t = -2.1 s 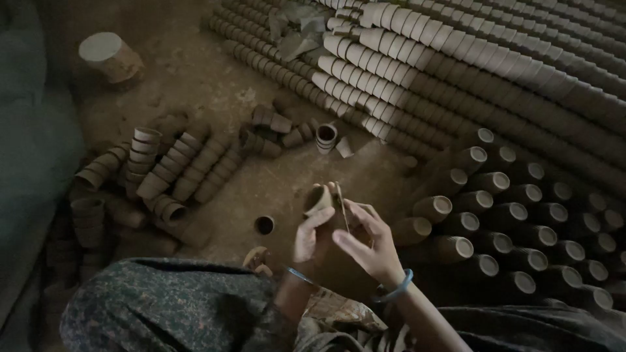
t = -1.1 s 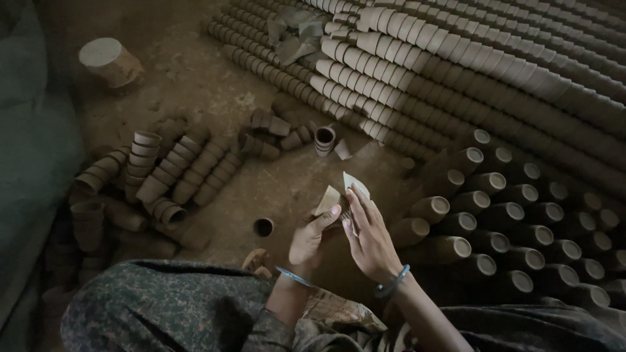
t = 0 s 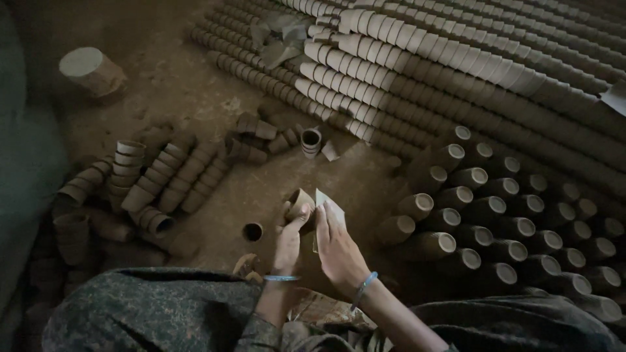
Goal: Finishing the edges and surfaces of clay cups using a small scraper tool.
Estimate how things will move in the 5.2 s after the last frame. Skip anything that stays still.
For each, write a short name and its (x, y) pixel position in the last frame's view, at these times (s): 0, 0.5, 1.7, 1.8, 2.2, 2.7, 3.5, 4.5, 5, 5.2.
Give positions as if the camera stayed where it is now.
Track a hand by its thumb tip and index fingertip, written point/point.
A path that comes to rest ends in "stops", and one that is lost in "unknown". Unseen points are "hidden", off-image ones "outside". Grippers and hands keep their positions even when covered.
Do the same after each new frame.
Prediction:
flat rectangular scraper: (330, 213) (332, 201) (343, 212) (340, 210) (345, 210) (344, 209) (339, 220) (337, 221) (331, 221) (328, 214)
ribbed clay cup: (300, 207) (308, 206) (308, 209) (304, 206) (310, 210) (312, 211) (305, 214) (308, 216) (302, 217) (316, 218)
left hand: (306, 207)/(305, 199) (307, 210)/(304, 196) (310, 209)/(305, 196) (306, 207)/(296, 191) (312, 211)/(308, 199) (317, 213)/(314, 208) (310, 212)/(308, 205) (315, 215)/(312, 213) (308, 214)/(308, 211) (322, 220)/(320, 213)
right hand: (329, 244)/(326, 206) (336, 230)/(331, 193) (333, 231)/(334, 201) (329, 230)/(330, 202) (336, 226)/(337, 200) (338, 225)/(337, 199) (328, 240)/(329, 212) (324, 239)/(322, 213) (319, 240)/(320, 209) (334, 235)/(332, 203)

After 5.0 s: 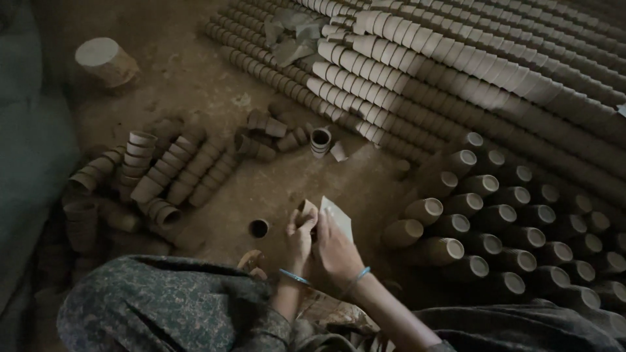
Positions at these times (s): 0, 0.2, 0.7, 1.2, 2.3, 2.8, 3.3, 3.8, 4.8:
flat rectangular scraper: (336, 219) (334, 212) (333, 213) (340, 215) (326, 217) (326, 209) (322, 210) (319, 211) (321, 222)
ribbed clay cup: (307, 214) (321, 216) (316, 216) (322, 211) (308, 218) (312, 211) (310, 206) stops
left hand: (314, 211)/(313, 209) (327, 218)/(325, 211) (318, 216)/(314, 222) (311, 201)/(307, 185) (320, 210)/(319, 204) (320, 211)/(319, 203) (304, 201)/(305, 196) (302, 203)/(312, 200) (299, 197)/(304, 194)
right hand: (324, 238)/(326, 207) (339, 233)/(338, 202) (332, 236)/(333, 202) (346, 233)/(333, 200) (304, 245)/(317, 209) (315, 235)/(329, 200) (317, 241)/(329, 210) (313, 236)/(326, 208) (309, 248)/(325, 213)

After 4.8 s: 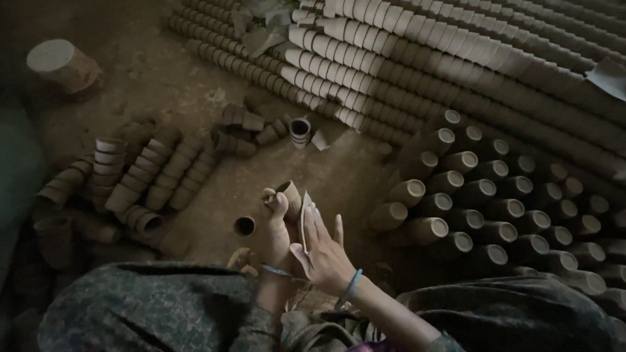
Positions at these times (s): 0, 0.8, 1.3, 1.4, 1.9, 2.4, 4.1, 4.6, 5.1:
flat rectangular scraper: (305, 217) (356, 184) (304, 246) (306, 249) (308, 259) (306, 257) hidden hidden (330, 220)
ribbed clay cup: (288, 199) (304, 201) (353, 197) (378, 198) (399, 210) (397, 219) stops
left hand: (278, 195)/(284, 191) (284, 199)/(284, 184) (362, 205)/(346, 180) (387, 209)/(371, 181) (398, 219)/(405, 199) (407, 226)/(394, 195) (152, 179)/(144, 154) (149, 179)/(145, 156) (159, 186)/(139, 158)
right hand: (295, 245)/(309, 208) (340, 214)/(365, 180) (314, 271)/(313, 259) (313, 274)/(310, 261) (304, 260)/(314, 252) (345, 271)/(343, 262) unknown

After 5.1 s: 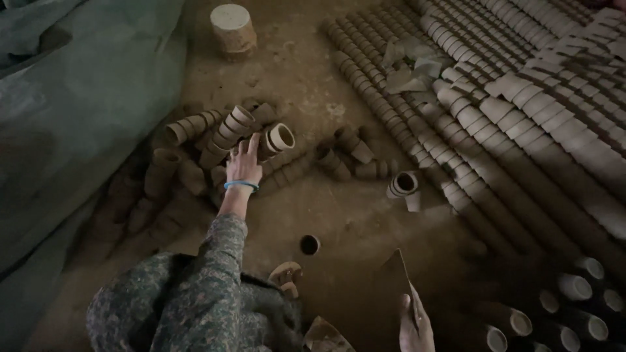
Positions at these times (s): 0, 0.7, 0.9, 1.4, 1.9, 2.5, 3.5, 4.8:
flat rectangular scraper: (396, 282) (421, 293) (429, 294) (430, 300) (426, 264) (419, 315) (446, 337) (452, 330)
tall stack of clay cups: (260, 149) (333, 210) (329, 215) (325, 224) (323, 230) stops
small clay cup: hidden hidden hidden hidden (401, 274) (393, 311) (402, 285) (430, 313)
left hand: (256, 164)/(254, 133) (335, 222)/(330, 196) (336, 227)/(320, 203) (343, 230)/(322, 206) (378, 251)/(396, 255) (413, 295)/(409, 299) (385, 243)/(390, 259) (425, 293)/(420, 295)
right hand: (406, 317)/(405, 305) (439, 310)/(436, 289) (445, 309)/(439, 286) (465, 313)/(438, 294) (425, 303)/(454, 271) (367, 328)/(405, 288) (417, 337)/(495, 310) (450, 312)/(430, 287)

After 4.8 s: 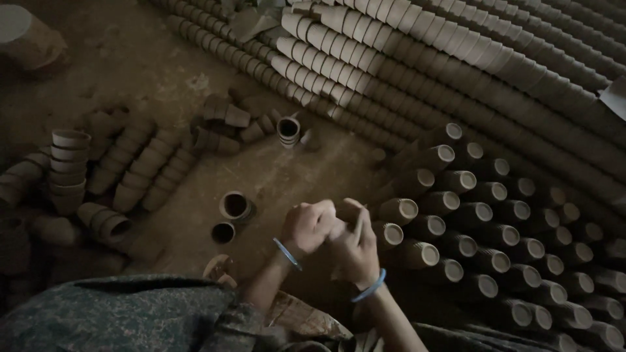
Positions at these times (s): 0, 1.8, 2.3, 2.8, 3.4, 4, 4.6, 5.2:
flat rectangular scraper: (358, 233) hidden (313, 265) (305, 262) (330, 244) (310, 257) (338, 265) (313, 261)
small clay cup: (331, 229) (376, 172) (369, 176) stops
small clay cup: hidden hidden hidden (236, 194) (242, 206) (304, 242) (321, 238) (308, 248)
left hand: (333, 215)/(332, 218) (371, 175)/(371, 170) (326, 177)/(322, 163) (244, 216)/(232, 181) (225, 196)/(248, 186) (312, 233)/(315, 237) (313, 225)/(307, 227) (313, 227)/(321, 234)

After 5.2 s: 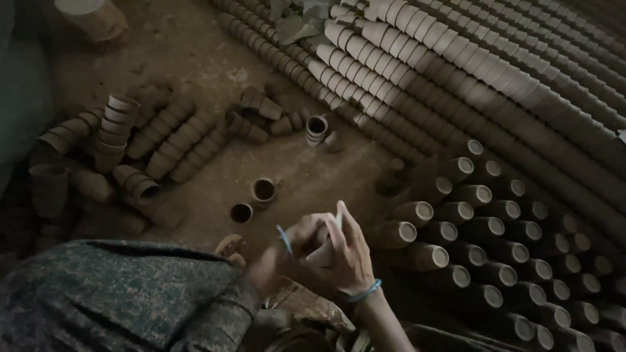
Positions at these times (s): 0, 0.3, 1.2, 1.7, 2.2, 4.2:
flat rectangular scraper: (333, 240) (352, 241) (336, 244) (350, 237) (356, 245) (328, 261)
small clay cup: (321, 238) (331, 231) (329, 235) (330, 236) (339, 234) hidden
left hand: (328, 218)/(335, 226) (337, 218)/(338, 224) (332, 220)/(331, 227) (331, 233)/(331, 231) (339, 223)/(338, 228) (351, 188)/(348, 170)
right hand: (309, 255)/(338, 215) (334, 234)/(343, 213) (324, 241)/(339, 214) (336, 230)/(347, 214) (349, 219)/(334, 221) (325, 253)/(309, 258)

